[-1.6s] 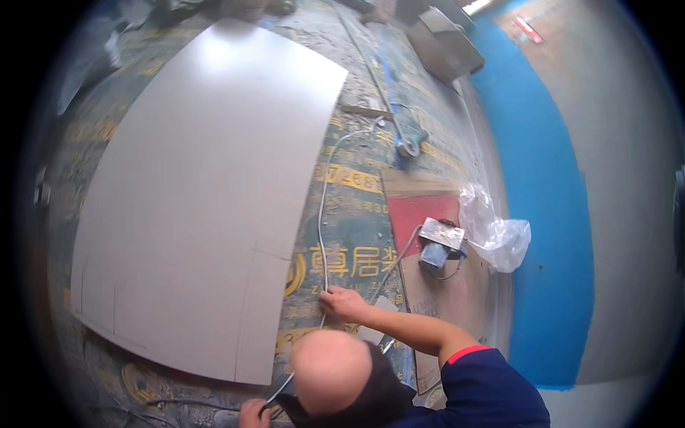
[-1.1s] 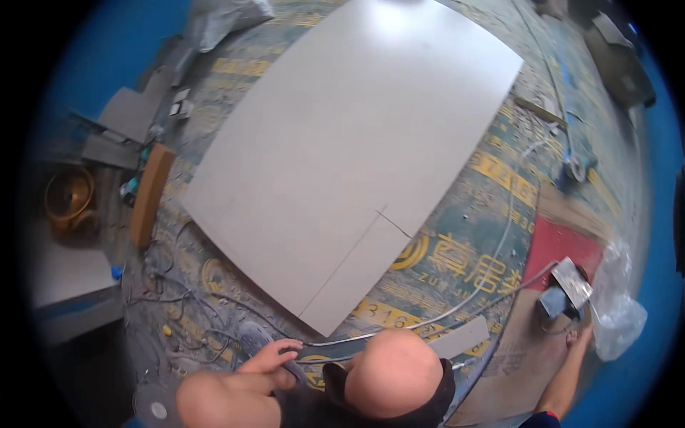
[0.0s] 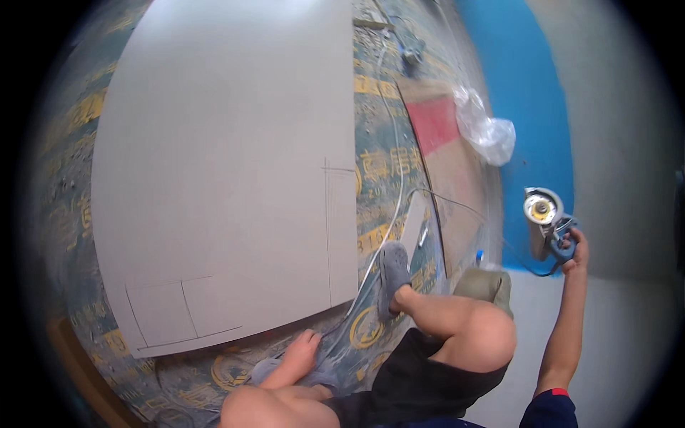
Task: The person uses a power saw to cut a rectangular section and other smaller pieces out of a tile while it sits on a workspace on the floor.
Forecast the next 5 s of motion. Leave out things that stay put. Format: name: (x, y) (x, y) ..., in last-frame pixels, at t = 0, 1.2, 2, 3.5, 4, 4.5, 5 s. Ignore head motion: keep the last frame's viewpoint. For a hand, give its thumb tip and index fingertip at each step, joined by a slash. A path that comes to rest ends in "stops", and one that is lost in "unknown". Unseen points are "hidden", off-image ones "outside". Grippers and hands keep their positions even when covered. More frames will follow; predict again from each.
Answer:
power saw with blue handle: (547, 223) (406, 271) (374, 232) (359, 230) (357, 229) stops
white power cable: (399, 203) (392, 142) stops
left hand: (317, 348)/(320, 337) (264, 328)/(262, 321) (255, 324)/(255, 320) stops
right hand: (573, 227)/(570, 228) (397, 219)/(400, 210) (381, 215)/(383, 208) (378, 211)/(379, 205) (380, 204)/(381, 198) stops

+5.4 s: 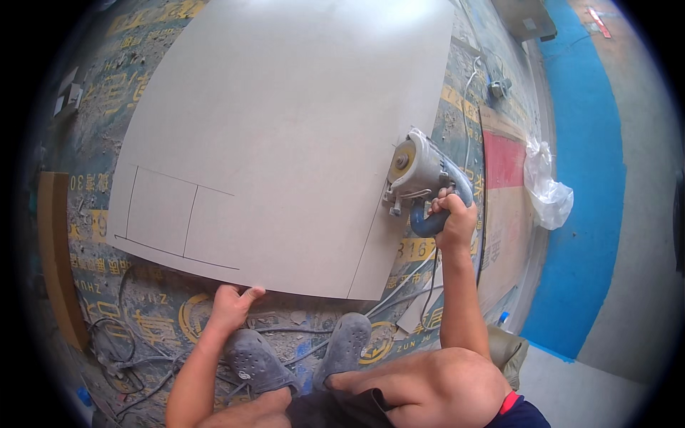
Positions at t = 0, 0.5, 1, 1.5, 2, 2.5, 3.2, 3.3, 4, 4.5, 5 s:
power saw with blue handle: (425, 180) (425, 182) (423, 187) (421, 190) (419, 197) (416, 204) (414, 213) (413, 215) (411, 220) (409, 228) (407, 234)
right hand: (444, 199)/(447, 194) (444, 199)/(446, 197) (442, 206)/(445, 201) (442, 209)/(443, 203) (442, 211)/(445, 208) (443, 222)/(445, 218) (441, 231)/(444, 225) (441, 232)/(444, 227) (438, 239)/(442, 232) (436, 246)/(439, 238) (434, 253)/(437, 244)

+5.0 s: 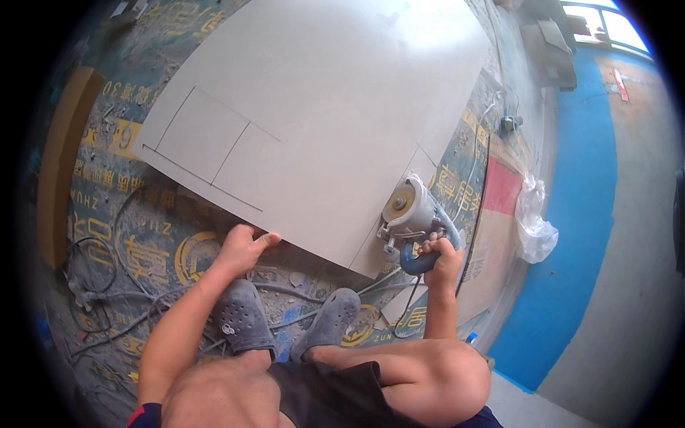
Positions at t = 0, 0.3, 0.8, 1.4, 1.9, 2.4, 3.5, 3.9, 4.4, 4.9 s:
power saw with blue handle: (414, 221) (414, 225) (410, 227) (407, 235) (406, 245) (403, 246) (399, 255) (395, 261) (392, 271) (389, 277)
left hand: (278, 234)/(278, 234) (279, 237)/(279, 235) (287, 253)/(282, 247) (285, 274)/(277, 267) (290, 243)/(289, 250) stops
right hand: (435, 242)/(439, 236) (435, 246)/(439, 240) (432, 250)/(436, 243) (429, 257)/(433, 250) (429, 266)/(432, 262) (426, 268)/(431, 263) (421, 280)/(424, 272) (418, 286)/(422, 279) (416, 295)/(420, 286) (411, 303)/(415, 294)

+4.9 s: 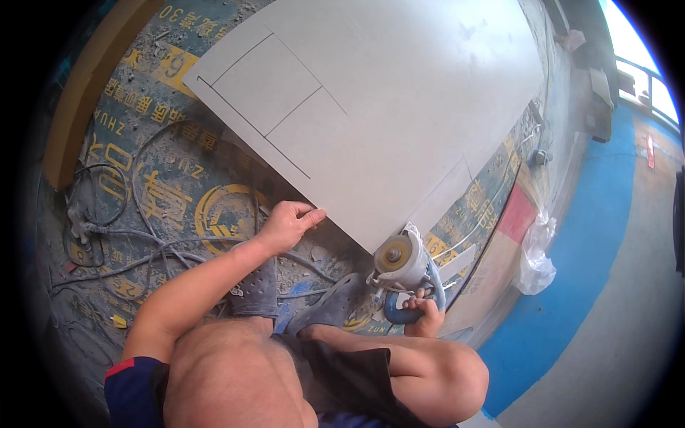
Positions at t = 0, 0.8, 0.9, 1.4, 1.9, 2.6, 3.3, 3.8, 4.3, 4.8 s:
power saw with blue handle: (406, 272) (402, 274) (402, 274) (398, 279) (408, 263) (417, 251) (402, 270) (400, 271) (407, 277) (466, 270)
left hand: (324, 211)/(320, 221) (325, 212)/(321, 225) (325, 213)/(320, 224) (325, 212)/(321, 223) (325, 213)/(319, 226) (323, 214)/(320, 225) (325, 211)/(322, 222) (325, 211)/(322, 223) (324, 213)/(316, 226) (321, 236)/(319, 227)
right hand: (420, 301)/(426, 294) (416, 304)/(423, 295) (415, 305)/(422, 296) (412, 309)/(418, 301) (420, 294)/(425, 286) (428, 281)/(433, 272) (411, 302)/(418, 294) (408, 304)/(415, 295) (418, 311)/(425, 302) (477, 300)/(481, 291)

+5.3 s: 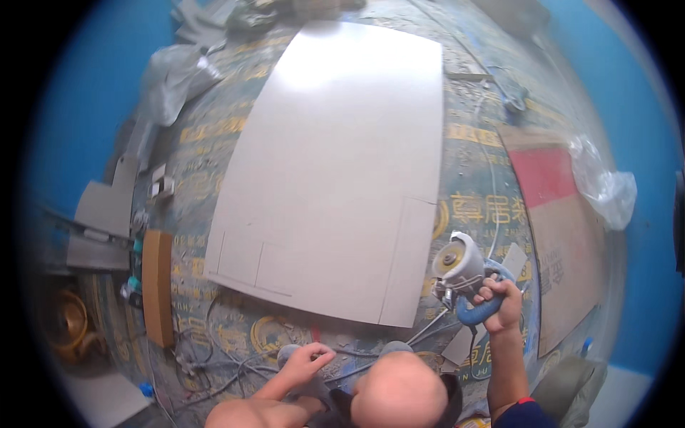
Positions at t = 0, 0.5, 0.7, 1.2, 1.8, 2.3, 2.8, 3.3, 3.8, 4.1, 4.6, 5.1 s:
power saw with blue handle: (469, 278) (475, 266) (488, 257) (473, 247) (447, 221) (442, 219) (442, 216) (440, 216) (438, 217) (436, 216) stops
left hand: (331, 355)/(332, 354) (302, 287)/(301, 286) (305, 172)/(304, 165) (331, 119)/(311, 103) (330, 116)/(312, 99) unknown
right hand: (497, 285)/(497, 279) (505, 259)/(501, 264) (519, 254)/(515, 258) (500, 261)/(496, 261) (440, 235)/(450, 240) (434, 235)/(443, 239) (436, 231)/(442, 236) (435, 232)/(443, 235) (435, 233)/(441, 235) stops

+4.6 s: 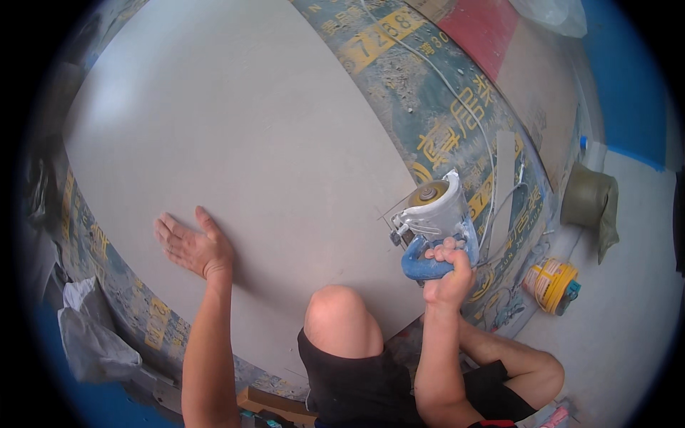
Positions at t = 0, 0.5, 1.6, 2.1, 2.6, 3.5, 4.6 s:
power saw with blue handle: (433, 224) (431, 223) (424, 228) (420, 232) (417, 234) (425, 235) (415, 236)
right hand: (450, 253)/(457, 252) (448, 254)/(457, 252) (442, 259)/(449, 256) (437, 263)/(444, 258) (432, 266)/(441, 258) (439, 267)/(449, 260) (431, 266)/(440, 262)

